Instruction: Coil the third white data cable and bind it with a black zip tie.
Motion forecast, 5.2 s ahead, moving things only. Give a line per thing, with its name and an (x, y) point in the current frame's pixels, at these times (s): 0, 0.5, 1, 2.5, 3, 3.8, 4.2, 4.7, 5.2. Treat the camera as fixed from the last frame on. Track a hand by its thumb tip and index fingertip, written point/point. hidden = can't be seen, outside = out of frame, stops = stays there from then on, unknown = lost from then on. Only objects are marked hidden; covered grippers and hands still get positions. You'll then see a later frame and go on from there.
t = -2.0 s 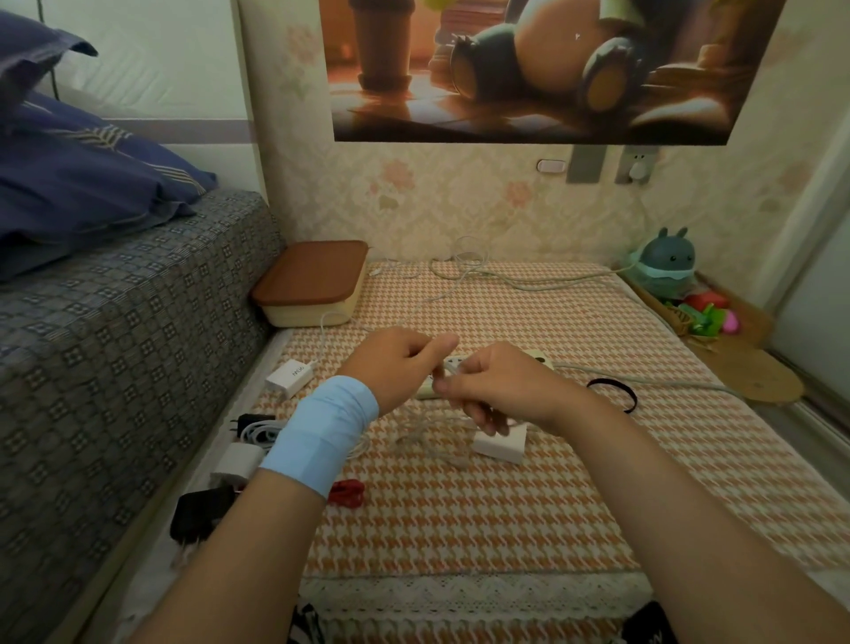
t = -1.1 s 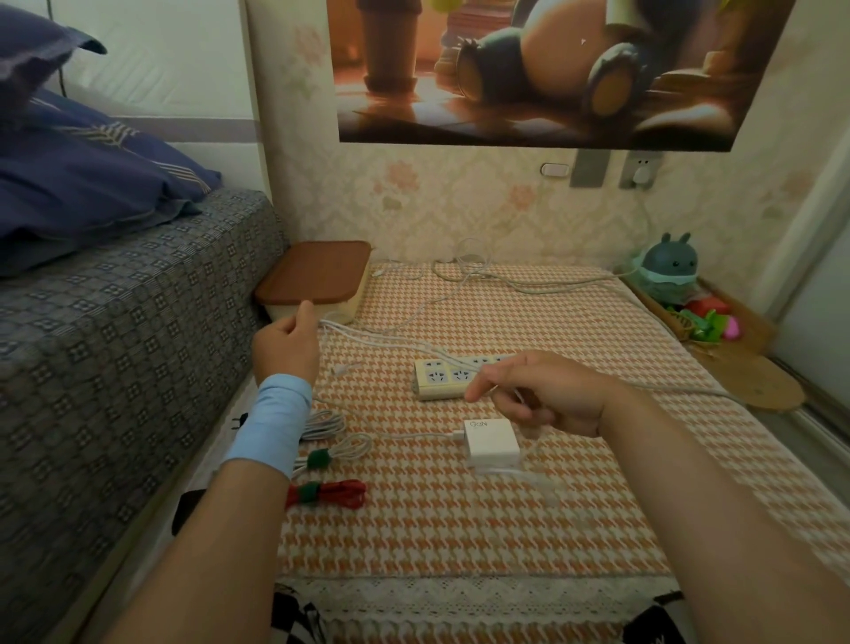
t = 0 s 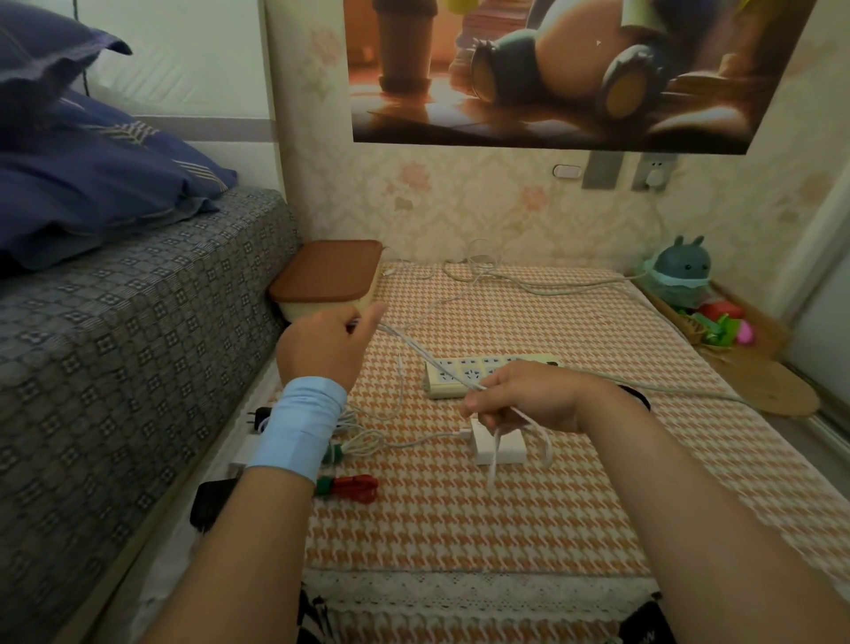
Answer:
white charger with data cable: (497, 444) (497, 442) (498, 440) (415, 439) (502, 462) (550, 430) (553, 444) (548, 471) (527, 475)
left hand: (378, 301)/(346, 349) (412, 350)/(448, 311) (421, 328)/(378, 364) (377, 427)/(365, 394) (378, 398)/(343, 410) (453, 394)/(438, 399) (425, 331)/(435, 344) (431, 322)/(431, 331) (438, 315)/(436, 330)
right hand: (461, 403)/(474, 424) (452, 383)/(488, 414) (462, 369)/(454, 370) (456, 426)/(458, 429) (459, 413)/(450, 434) (532, 355)/(543, 365) (519, 365)/(528, 380) (475, 444)/(461, 412) (430, 423)/(444, 429)

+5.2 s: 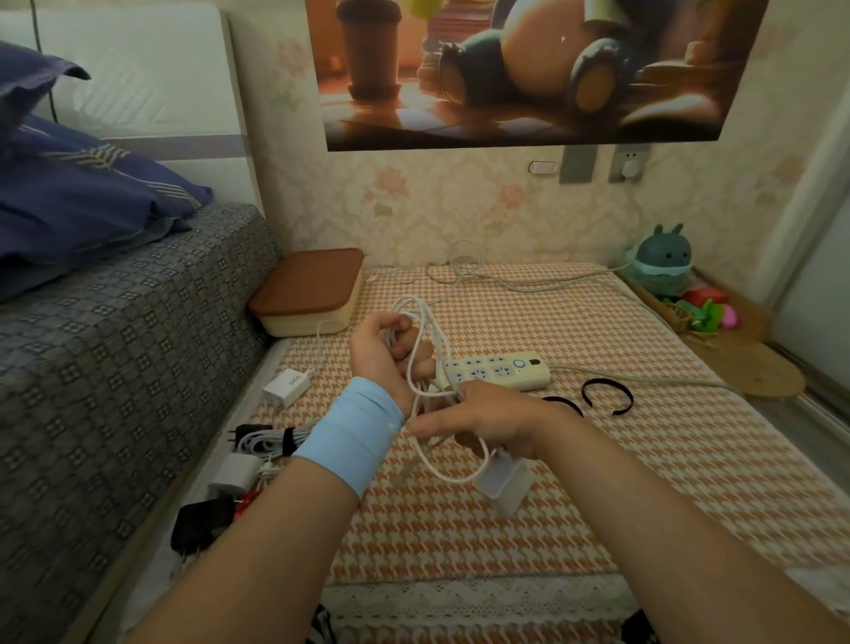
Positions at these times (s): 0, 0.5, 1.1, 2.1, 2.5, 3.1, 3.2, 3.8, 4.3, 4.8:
white charger with data cable: (502, 478) (502, 477) (532, 488) (536, 481) (526, 484) (531, 479) (528, 479) (502, 470) (489, 477) (440, 458)
left hand: (408, 322)/(405, 337) (398, 329)/(385, 342) (382, 362)/(383, 372) (466, 400)/(429, 433) (459, 419)/(421, 431) (434, 394)/(409, 419) (427, 392)/(406, 412) (429, 363)/(433, 381) (457, 372)/(449, 384) (439, 359)/(436, 372)
right hand: (400, 432)/(420, 436) (441, 466)/(455, 454) (455, 435)/(465, 451) (461, 432)/(470, 432) (445, 448)/(440, 436) (451, 426)/(472, 432) (458, 432)/(467, 435) (445, 400)/(455, 421) (432, 381)/(423, 396) (420, 412)/(438, 434)

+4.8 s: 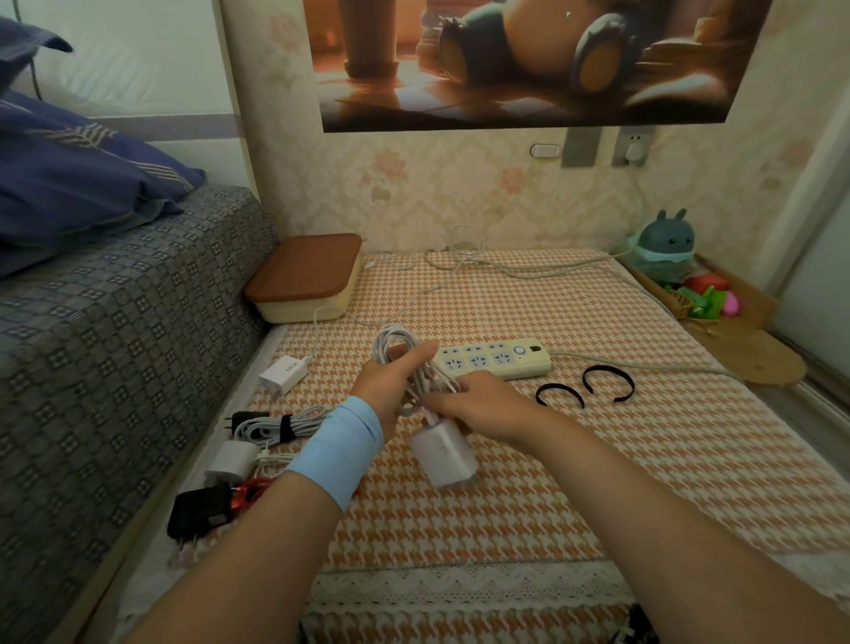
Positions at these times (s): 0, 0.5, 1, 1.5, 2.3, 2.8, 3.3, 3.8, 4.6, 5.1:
white charger with data cable: (440, 445) (419, 459) (421, 472) (419, 471) (423, 471) (432, 458) (451, 444) (444, 445) (435, 443) (442, 447)
black cable tie: (560, 390) (560, 390) (560, 390) (560, 390) (560, 390) (560, 390) (560, 390) (533, 401) (462, 373) (465, 375)
left hand: (439, 345)/(436, 358) (471, 384)/(461, 381) (490, 423)/(469, 414) (476, 399)/(465, 419) (486, 414)/(446, 434) (498, 394)/(490, 398) (490, 390)/(484, 407) (463, 382)/(467, 397) (461, 371)/(462, 395) (480, 394)/(481, 401)
right hand: (420, 399)/(437, 421) (463, 325)/(453, 340) (451, 342)/(471, 371) (448, 350)/(452, 363) (449, 361)/(482, 387) (482, 370)/(508, 380) (557, 351)/(539, 355) (528, 402)/(531, 409) (449, 370)/(447, 369) (451, 368)/(474, 390)

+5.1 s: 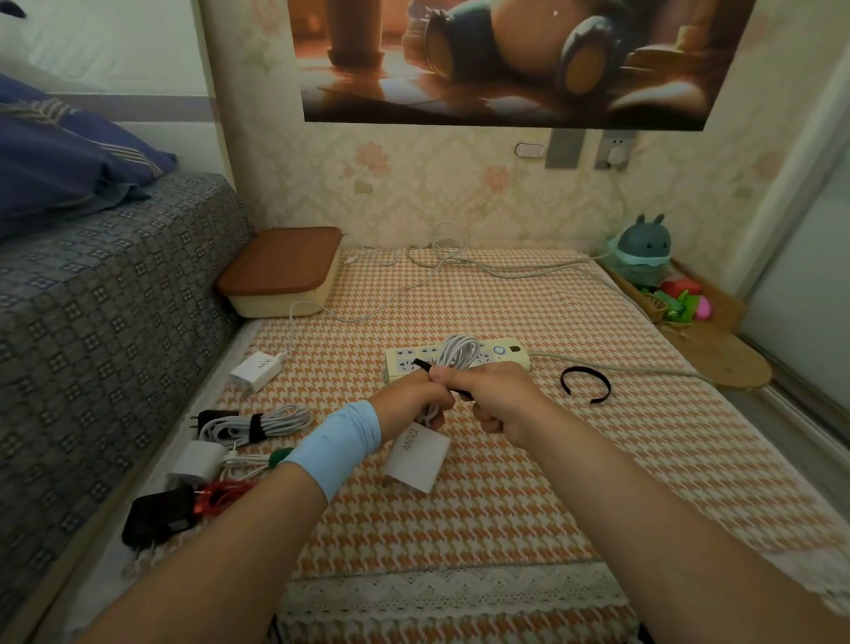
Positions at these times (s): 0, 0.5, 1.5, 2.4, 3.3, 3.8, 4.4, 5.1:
white charger with data cable: (418, 449) (402, 431) (433, 407) (417, 436) (385, 462) (381, 459) (394, 465) (386, 462)
black cable tie: (441, 377) (435, 363) (430, 406) (445, 410) (411, 405) (409, 401) (451, 419) (434, 407)
left hand: (458, 394)/(459, 402) (413, 343)/(421, 376) (442, 380)/(422, 403) (440, 380)/(411, 413) (411, 382)/(395, 408) (416, 372)/(397, 408) (435, 413)/(442, 411) (428, 396)/(430, 394)
right hand: (429, 368)/(453, 391) (448, 378)/(442, 387) (465, 385)/(450, 398) (450, 377)/(445, 384) (417, 391)/(414, 392) (421, 395)/(416, 398) (445, 431)/(446, 412) (434, 403)/(445, 398)

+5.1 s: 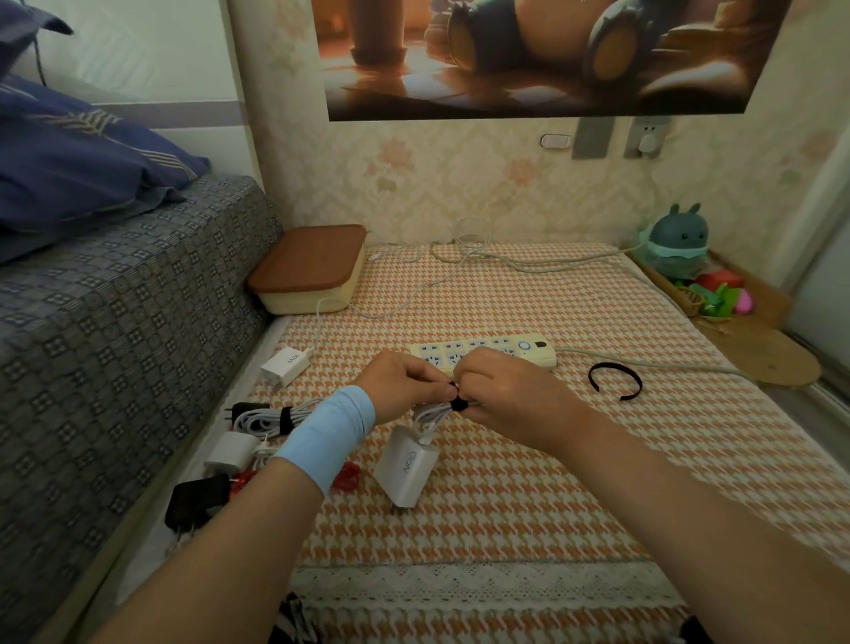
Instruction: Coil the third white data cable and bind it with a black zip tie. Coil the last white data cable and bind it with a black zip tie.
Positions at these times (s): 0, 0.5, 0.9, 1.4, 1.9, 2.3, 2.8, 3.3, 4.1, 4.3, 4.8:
white charger with data cable: (410, 455) (411, 445) (428, 438) (438, 436) (438, 435) (427, 429) (350, 361) (327, 386) stops
white 90W charger with data cable: (284, 365) (284, 365) (284, 365) (284, 365) (284, 365) (284, 365) (284, 365) (284, 365) (301, 346) (318, 302) (457, 401)
black cable tie: (458, 401) (444, 381) (464, 376) (458, 365) (443, 364) (415, 365) (299, 354) (278, 386) stops
left hand: (452, 391)/(454, 389) (444, 374)/(441, 376) (458, 368)/(457, 367) (460, 362)/(450, 337) (445, 368)/(428, 298) (422, 341)/(415, 320) (289, 349)/(284, 335) (252, 370)/(254, 382) (315, 357)/(286, 344) (332, 309)/(321, 309) (435, 373)/(435, 369)
right hand: (459, 398)/(470, 393) (459, 374)/(451, 368) (467, 362)/(491, 350) (462, 363)/(463, 355) (450, 362)/(445, 357) (402, 416)/(419, 393) (364, 367)/(358, 328) (338, 377)/(334, 366) (331, 348)/(339, 337) (340, 306)/(337, 311) (449, 367)/(451, 377)

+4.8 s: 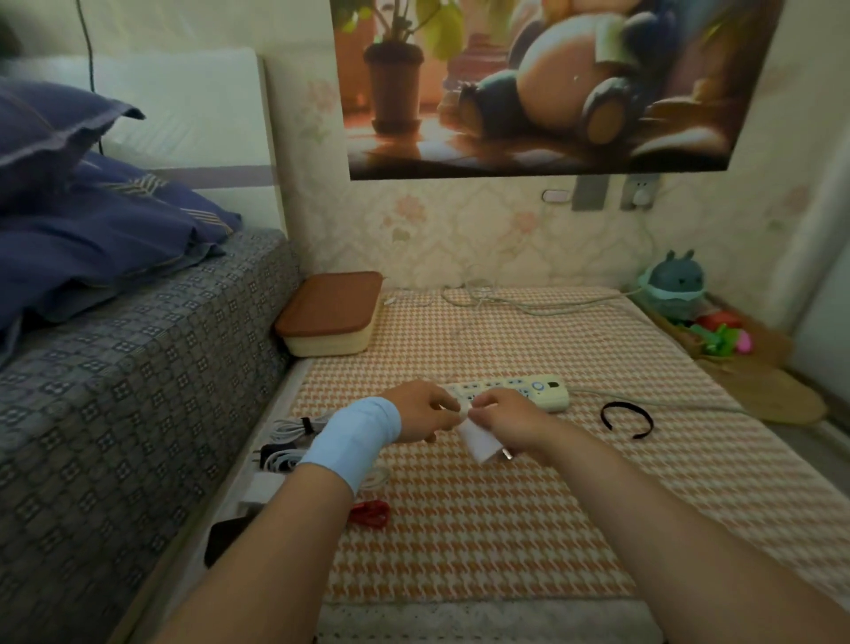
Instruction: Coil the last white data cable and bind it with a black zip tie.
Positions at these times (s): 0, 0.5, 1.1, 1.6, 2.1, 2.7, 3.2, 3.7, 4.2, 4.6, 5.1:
white 90W charger with data cable: (481, 440) (544, 518) (538, 513) (522, 503) (504, 498) stops
left hand: (461, 413)/(460, 409) (457, 431)/(435, 408) (412, 366)/(423, 368) (395, 399)/(415, 409) (347, 366)/(348, 383) (443, 365)/(409, 400) (338, 370)/(329, 325) (431, 373)/(434, 329) (434, 359)/(396, 391) (327, 368)/(328, 351) (453, 376)/(454, 411)
right hand: (473, 407)/(473, 417) (521, 479)/(501, 471) (480, 470)/(452, 481) (438, 416)/(452, 426) (494, 411)/(512, 438) (465, 398)/(484, 428) (477, 409)/(473, 432) (448, 405)/(446, 424) (479, 405)/(507, 423) (469, 396)/(473, 417) (454, 372)/(460, 369)

